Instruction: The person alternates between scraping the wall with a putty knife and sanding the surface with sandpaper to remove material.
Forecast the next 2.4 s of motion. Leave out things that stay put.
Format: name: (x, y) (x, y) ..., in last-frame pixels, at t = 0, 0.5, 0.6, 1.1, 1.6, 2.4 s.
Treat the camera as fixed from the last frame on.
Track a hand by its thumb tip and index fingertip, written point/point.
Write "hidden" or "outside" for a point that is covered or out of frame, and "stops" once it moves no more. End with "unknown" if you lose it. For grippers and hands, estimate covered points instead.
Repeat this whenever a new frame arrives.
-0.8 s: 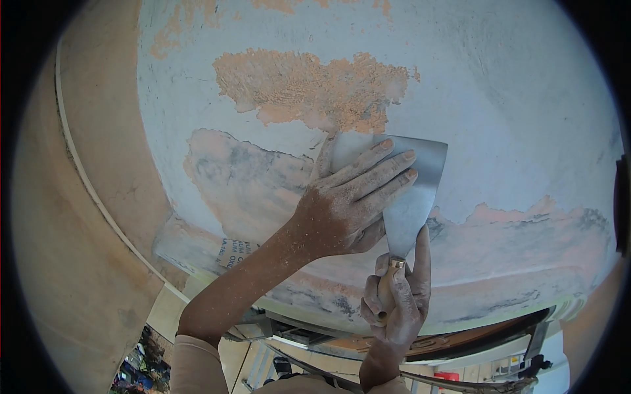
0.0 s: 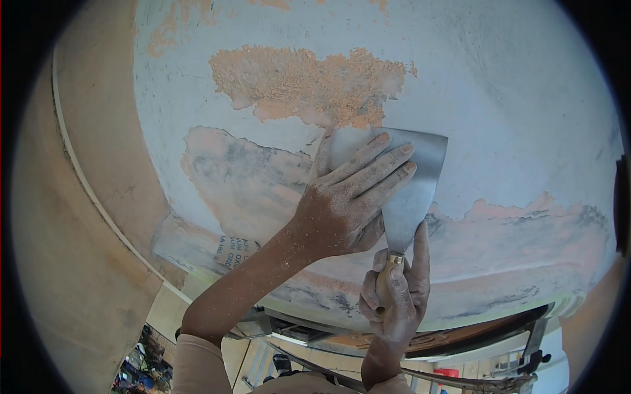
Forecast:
left hand: (389, 205)/(407, 173) (382, 206)/(409, 178) (384, 200)/(409, 170) (395, 192)/(411, 164) (384, 194)/(406, 161) (377, 205)/(399, 173)

